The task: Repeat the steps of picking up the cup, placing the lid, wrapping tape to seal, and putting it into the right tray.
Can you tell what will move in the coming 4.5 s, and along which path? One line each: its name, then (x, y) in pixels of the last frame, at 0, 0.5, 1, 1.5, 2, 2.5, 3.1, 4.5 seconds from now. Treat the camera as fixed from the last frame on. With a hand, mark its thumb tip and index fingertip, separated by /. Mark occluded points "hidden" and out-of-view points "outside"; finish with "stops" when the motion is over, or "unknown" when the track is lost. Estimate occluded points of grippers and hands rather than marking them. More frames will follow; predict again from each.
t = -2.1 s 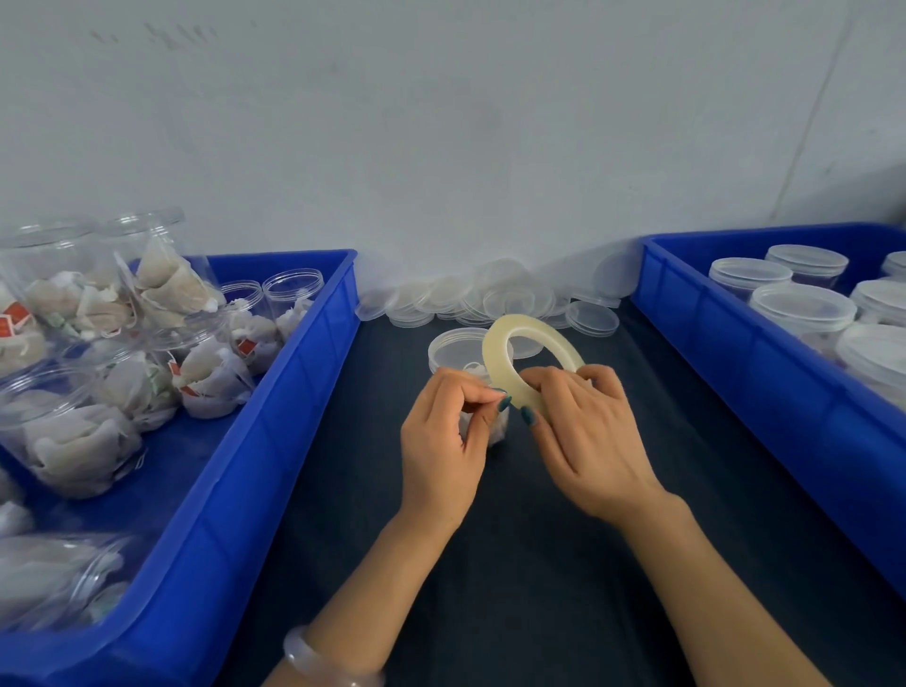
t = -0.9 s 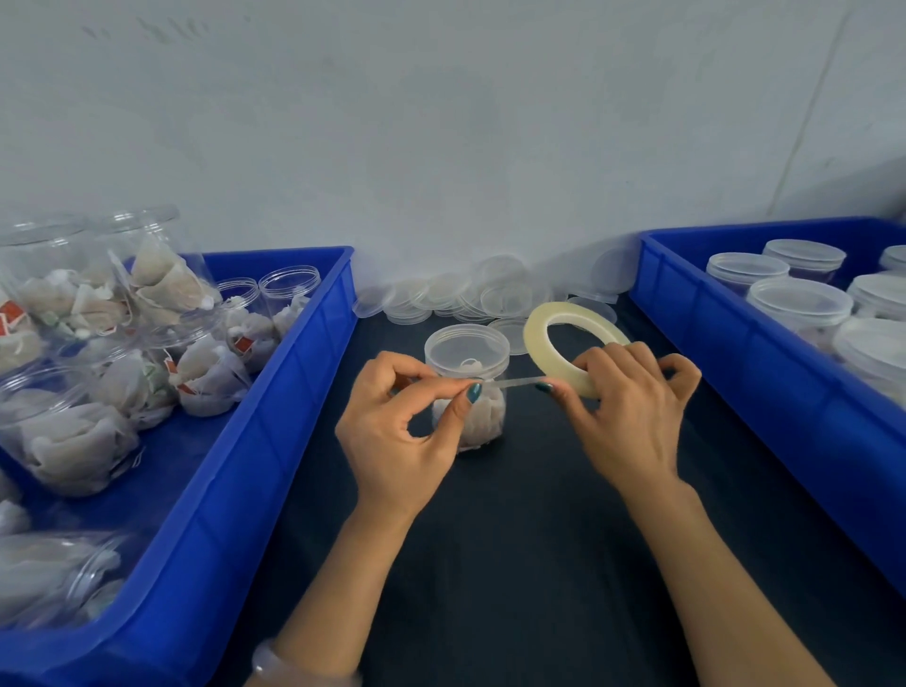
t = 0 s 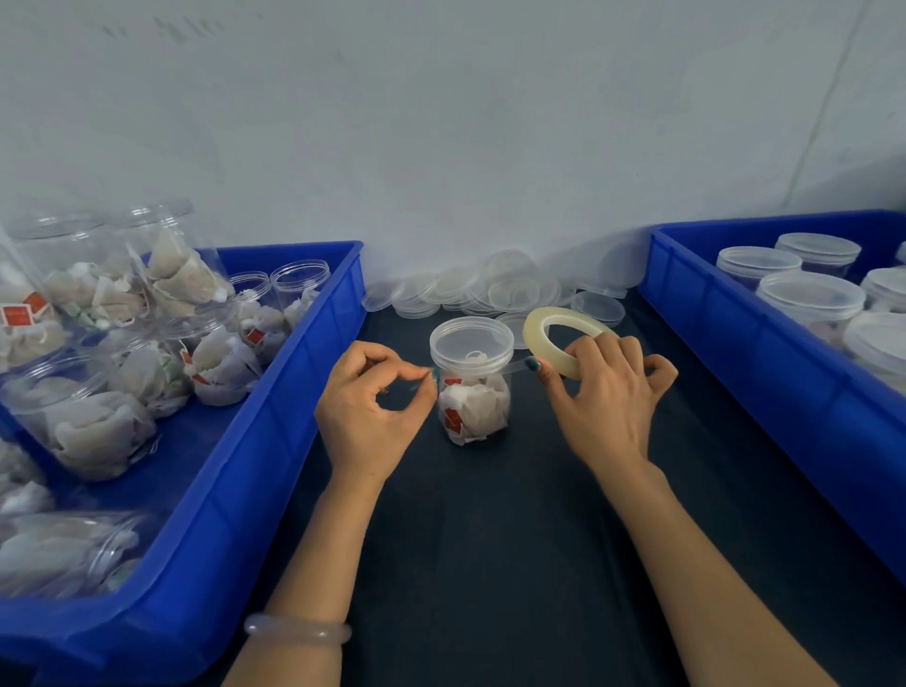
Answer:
roll of clear yellowish tape: (572, 343) (561, 344) (555, 340) (547, 352) (545, 359) (548, 360) (550, 371) (573, 339)
lidded clear jar of tea bags: (473, 382) (473, 382) (467, 385) (472, 414) (481, 417) (473, 417) (470, 421) (493, 422)
left hand: (429, 371)/(420, 375) (419, 358)/(417, 344) (487, 375)/(452, 333) (481, 371)/(494, 355) (483, 395)/(469, 359) (475, 384)/(460, 337) (467, 380)/(482, 361) (516, 412)/(504, 357)
right hand: (544, 352)/(569, 370) (539, 350)/(566, 363) (550, 361)/(553, 371) (536, 357)/(552, 378) (530, 376)/(522, 352) (528, 370)/(522, 366) (528, 376)/(553, 401) (557, 361)/(567, 374)

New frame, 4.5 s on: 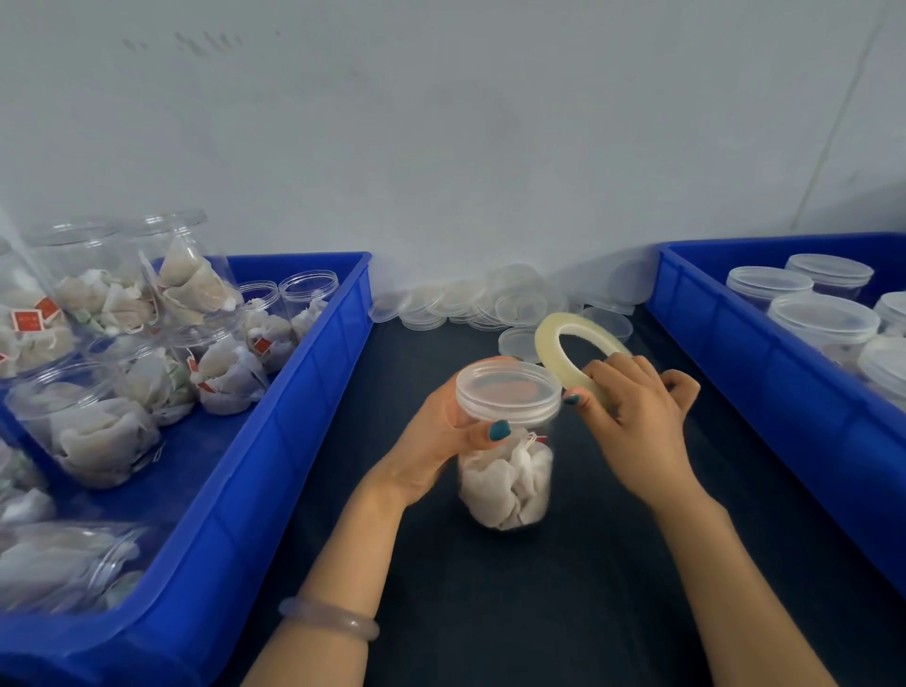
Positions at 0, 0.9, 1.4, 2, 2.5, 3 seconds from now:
roll of clear yellowish tape: (583, 357) (569, 370) (602, 354) (561, 368) (578, 357) (583, 347)
lidded clear jar of tea bags: (507, 445) (494, 418) (494, 430) (499, 440) stops
left hand: (526, 431)/(513, 373) (541, 421)/(477, 344) (520, 436)/(488, 359) (552, 439)/(513, 359) (558, 402)/(525, 359) (557, 392)/(525, 351)
right hand: (567, 379)/(576, 392) (559, 397)/(549, 399) (576, 385)/(595, 394) (555, 386)/(548, 390) (580, 388)/(564, 383) (566, 369)/(569, 384)

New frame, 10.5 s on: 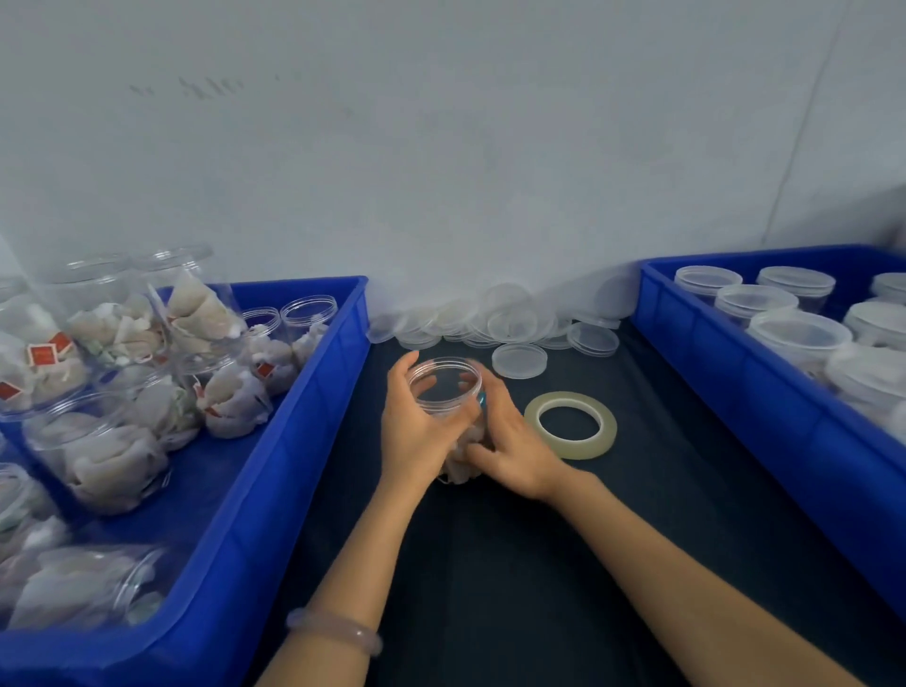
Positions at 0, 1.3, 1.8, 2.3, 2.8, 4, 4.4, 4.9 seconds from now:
clear jar of tea bags: (453, 421) (484, 426) (491, 423) (491, 430) (483, 432) (476, 434) (477, 447) (467, 440)
translucent plastic lid: hidden (480, 356) (488, 381) (486, 387) (465, 382) (458, 369) (453, 392) (452, 387)
left hand: (472, 408)/(424, 356) (526, 413)/(463, 352) (517, 403)/(471, 350) (529, 413)/(459, 368) (509, 388)/(453, 378) (463, 371)/(456, 354) (481, 389)/(469, 369) (492, 395)/(460, 366)
right hand: (465, 431)/(469, 365) (489, 357)/(472, 336) (501, 383)/(485, 352) (479, 470)/(481, 384) (455, 454)/(485, 380) (470, 421)/(459, 407) (454, 463)/(464, 411) (496, 481)/(503, 399)

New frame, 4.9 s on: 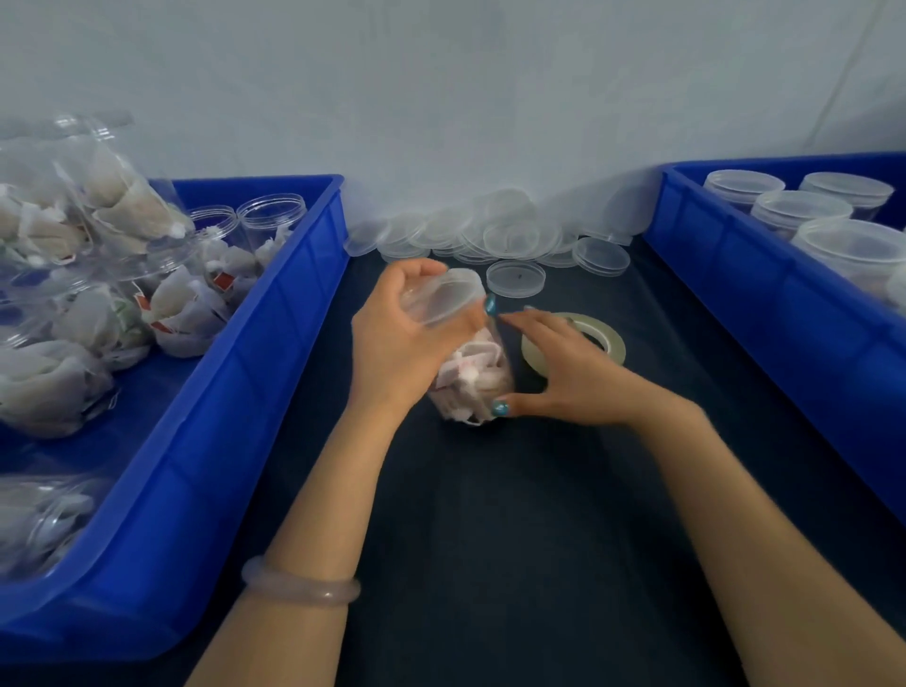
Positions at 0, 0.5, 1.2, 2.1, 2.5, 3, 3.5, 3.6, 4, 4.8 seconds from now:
roll of clear yellowish tape: (576, 344) (570, 343) (542, 279) (557, 274) (560, 267) (591, 275) (606, 277) (596, 283) (590, 284) (577, 282)
clear jar of tea bags: (462, 354) (478, 337) (477, 337) (477, 337) (477, 337) (477, 337) (477, 337) (477, 337) (477, 337) (482, 328)
translucent plastic lid: (442, 296) (475, 286) (463, 280) (463, 280) (463, 280) (463, 280) (463, 280) (463, 280) (463, 280) (477, 275)
left hand: (491, 307)/(452, 273) (511, 298)/(485, 256) (499, 279)/(495, 244) (526, 280)/(500, 270) (499, 280)/(496, 270) (500, 301)/(501, 294) (421, 299)/(397, 303) (413, 303)/(389, 308) (410, 309)/(389, 309) (516, 294)/(446, 247)
right hand: (490, 407)/(500, 318) (546, 350)/(571, 368) (546, 316)/(528, 292) (551, 305)/(540, 282) (550, 312)/(548, 281) (575, 293)/(603, 308) (578, 295)/(611, 318) (569, 299)/(603, 320) (558, 300)/(595, 319) (551, 289)/(579, 311)

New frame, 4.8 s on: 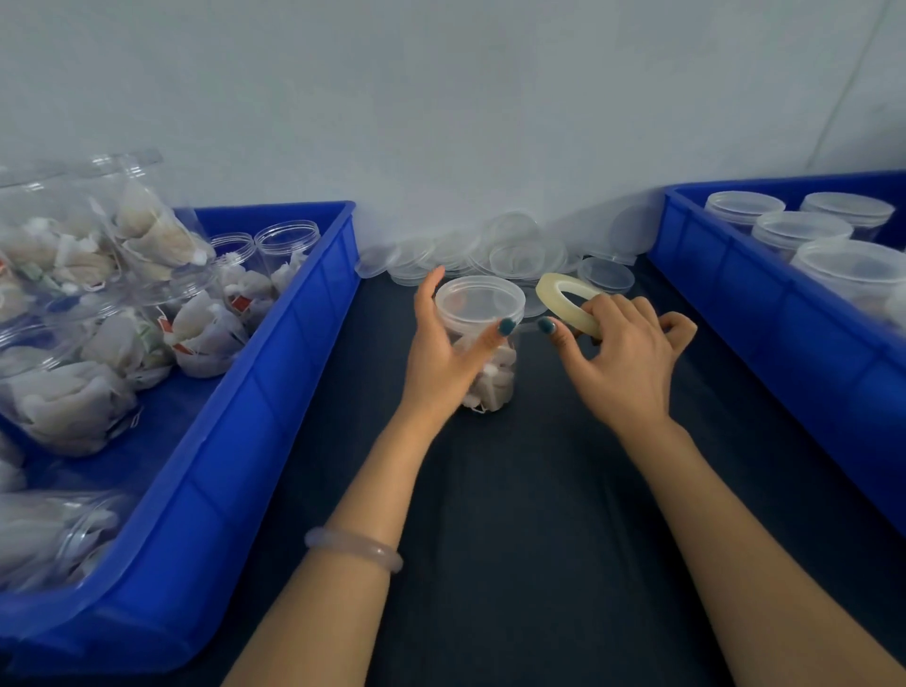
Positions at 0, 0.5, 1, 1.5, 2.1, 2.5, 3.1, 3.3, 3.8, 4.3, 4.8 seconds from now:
roll of clear yellowish tape: (578, 305) (567, 304) (563, 321) (550, 327) (566, 335) (584, 306) (584, 309) (576, 321) (582, 305) (566, 312) (561, 322)
clear jar of tea bags: (484, 353) (503, 383) (477, 405) (491, 410) (488, 366) (481, 373) (498, 379) (492, 386) (483, 380) (501, 398) (483, 388)
translucent plastic lid: (480, 302) (498, 320) (479, 329) (496, 331) (489, 312) (487, 313) (507, 323) (498, 329) (477, 311) (495, 323) (498, 328)
left hand: (519, 317)/(452, 272) (514, 328)/(500, 302) (475, 325)/(507, 321) (471, 335)/(494, 332) (519, 334)/(465, 279) (519, 359)/(474, 297) (517, 371)/(498, 310) (529, 379)/(473, 283) (483, 329)/(469, 303) (477, 329)/(502, 320) (455, 311)/(475, 298)
right hand: (553, 312)/(582, 332) (551, 312)/(569, 334) (563, 315)/(585, 345) (550, 322)/(538, 331) (528, 340)/(546, 340) (572, 321)/(579, 324) (553, 334)/(568, 333) (544, 340)/(567, 348) (569, 314)/(595, 336) (553, 320)/(564, 333) (525, 348)/(565, 348)

